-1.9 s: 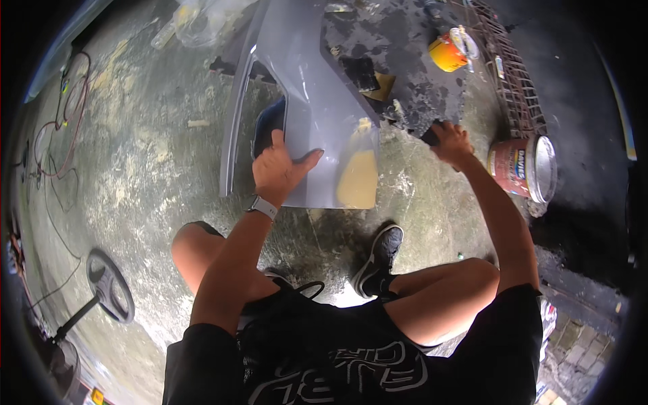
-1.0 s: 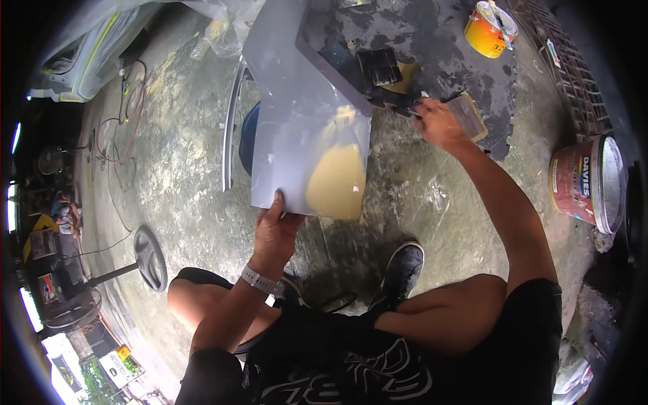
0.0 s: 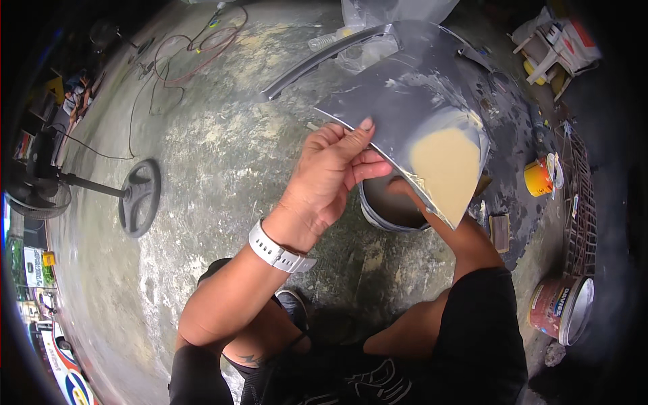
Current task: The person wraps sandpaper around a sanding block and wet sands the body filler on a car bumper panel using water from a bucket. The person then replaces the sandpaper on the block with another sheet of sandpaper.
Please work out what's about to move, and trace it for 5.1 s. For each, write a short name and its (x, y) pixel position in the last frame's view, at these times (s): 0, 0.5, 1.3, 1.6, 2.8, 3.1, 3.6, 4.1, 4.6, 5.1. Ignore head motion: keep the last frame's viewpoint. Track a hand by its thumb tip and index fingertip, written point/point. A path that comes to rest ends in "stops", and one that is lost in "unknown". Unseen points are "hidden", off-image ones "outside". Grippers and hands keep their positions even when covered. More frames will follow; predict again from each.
grey bumper panel with body filler: (420, 101) (409, 99) (409, 100) (409, 102) (411, 100) (409, 104) (414, 106) (409, 123) (410, 121) (412, 108)
blue-grey sandpaper sheet: (422, 192) (395, 187) (398, 184) (397, 181) (395, 193) (403, 193) (404, 198) hidden hidden hidden
olive-backed black sandpaper sheet: (469, 166) (469, 166) (469, 166) (469, 166) (469, 166) (469, 166) (469, 166) (461, 184) (471, 189) (385, 189)
left hand: (366, 117)/(369, 133) (358, 108)/(367, 122) (358, 109)/(366, 122) (358, 110)/(368, 120) (363, 111)/(374, 122) (360, 114)/(372, 124) (365, 117)/(376, 125) (360, 148)/(367, 153) (355, 144)/(363, 148) (359, 125)/(366, 131)
right hand: (409, 192)/(408, 185) (403, 160)/(402, 150) (407, 135)/(406, 122) (407, 139)/(405, 123) (397, 190)/(392, 179) (404, 177)/(398, 175) (409, 147)/(407, 142) (456, 154)/(450, 156) (499, 161)/(473, 167) (416, 151)/(407, 150)

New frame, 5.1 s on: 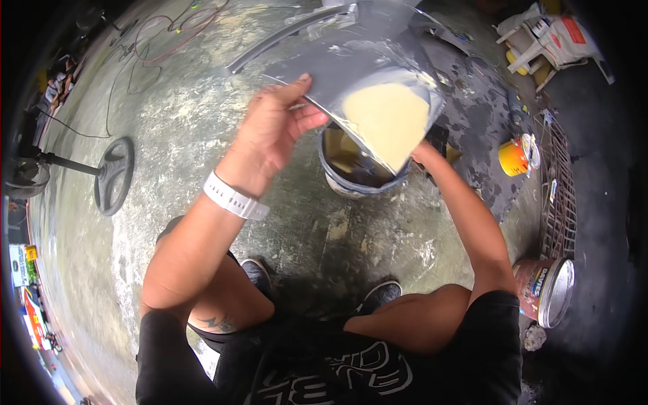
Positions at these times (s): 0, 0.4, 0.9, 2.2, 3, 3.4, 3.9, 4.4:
grey bumper panel with body filler: (367, 63) (356, 65) (353, 64) (368, 69) (374, 67) (371, 58) (357, 63) (367, 64)
olive-backed black sandpaper sheet: (349, 154) (353, 160) (349, 159) (356, 164) (371, 169) (352, 157) hidden hidden
left hand: (309, 75)/(318, 82) (316, 82)/(322, 93) (317, 81)/(323, 92) (312, 72)/(322, 79) (316, 75)/(324, 82) (311, 75)/(319, 81) (316, 99)/(320, 107) (312, 100)/(317, 108)
right hand: (380, 115)/(372, 116) (370, 135)/(370, 128) (368, 141)/(368, 134) (419, 133)/(414, 125) (397, 127)/(409, 111) (355, 131)/(362, 111) (355, 150)/(359, 133) (355, 153)/(359, 137)

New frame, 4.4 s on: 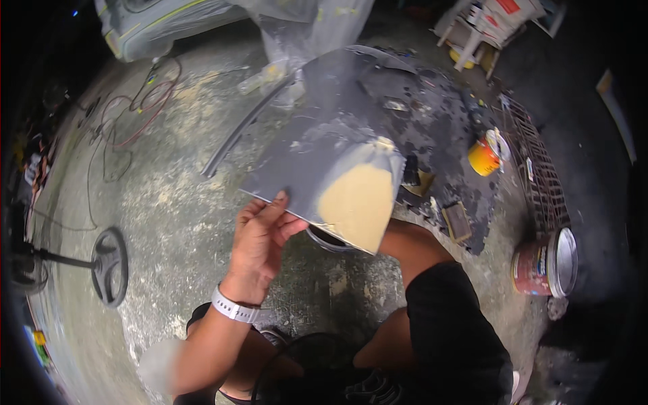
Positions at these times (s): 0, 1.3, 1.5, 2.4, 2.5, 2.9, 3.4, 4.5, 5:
grey bumper panel with body filler: (329, 140) (319, 168) (325, 166) (324, 170) (323, 172) (326, 174) (340, 165) (319, 169) (321, 170)
olive-backed black sandpaper sheet: hidden (344, 220) (347, 221) (367, 224) (366, 224) (412, 186) (421, 184) stops
olive-backed sandpaper sheet with markings: (410, 170) hidden hidden hidden hidden hidden (411, 189) (343, 231) (341, 210)
left hand: (287, 190)/(293, 196) (282, 169)/(292, 171) (285, 170)/(294, 171) (286, 172)/(295, 171) (285, 174)/(294, 172) (284, 174)/(292, 174) (290, 178)/(298, 176) (290, 185)/(300, 189) (289, 174)/(301, 178)
right hand: (336, 209)/(336, 192) (357, 179)/(353, 169) (364, 182)/(362, 171) (377, 187)/(369, 189) (377, 187)/(369, 189) (409, 155)/(408, 143) (410, 200)/(412, 193) (352, 204)/(346, 193) (347, 162)/(341, 146)

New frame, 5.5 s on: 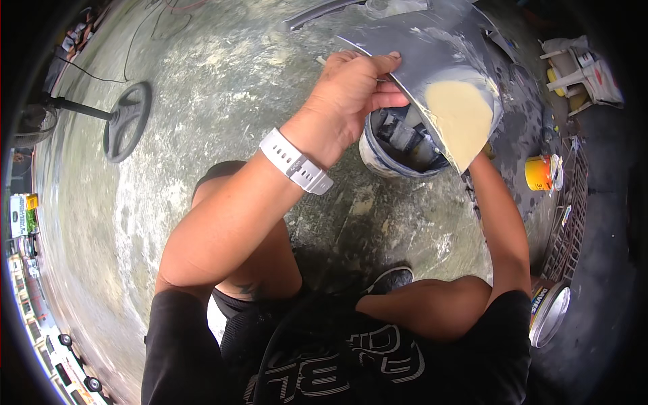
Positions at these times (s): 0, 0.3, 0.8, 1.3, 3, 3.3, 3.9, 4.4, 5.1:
grey bumper panel with body filler: (440, 59) (439, 57) (433, 62) (431, 66) (450, 113) stops
grey sanding block: (490, 208) (490, 208) (490, 208) (490, 208) (490, 208) (490, 208) (496, 211) (507, 204) (507, 134)
olive-backed sandpaper sheet with markings: (405, 137) (399, 131) (419, 120) (414, 113) (434, 74) (368, 76) (363, 88) (397, 101) (388, 91)
left hand: (397, 52)/(404, 64) (393, 52)/(399, 65) (394, 53)/(400, 60) (394, 54)/(404, 64) (390, 78)/(399, 82) (353, 61)/(356, 66) (353, 74)/(352, 76) (382, 83)/(387, 90) (376, 79)/(385, 92)
right hand: (430, 96)/(428, 78) (412, 142)/(403, 128) (434, 103)/(439, 89) (450, 112)/(446, 108) (499, 148)/(500, 145) (476, 179)/(491, 172) (494, 201)/(501, 199) (498, 194)/(517, 190) (493, 118)/(499, 102)

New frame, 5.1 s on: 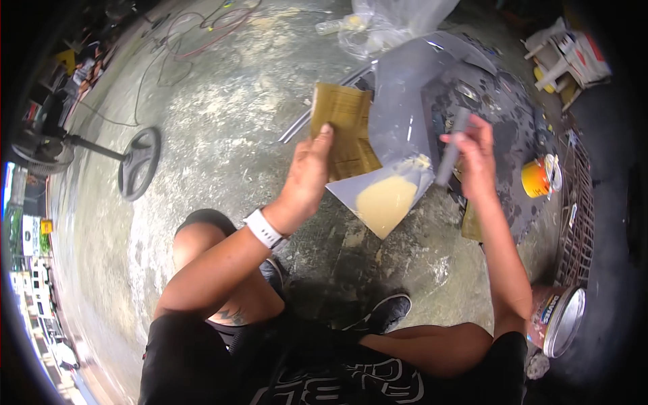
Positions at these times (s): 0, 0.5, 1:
grey sanding block: (453, 147) (350, 141) (350, 141)
left hand: (329, 122)/(346, 130) (348, 133)/(351, 112) (339, 124)/(359, 111)
right hand: (458, 133)/(466, 116) (355, 125)/(371, 105) (360, 126)/(369, 115)

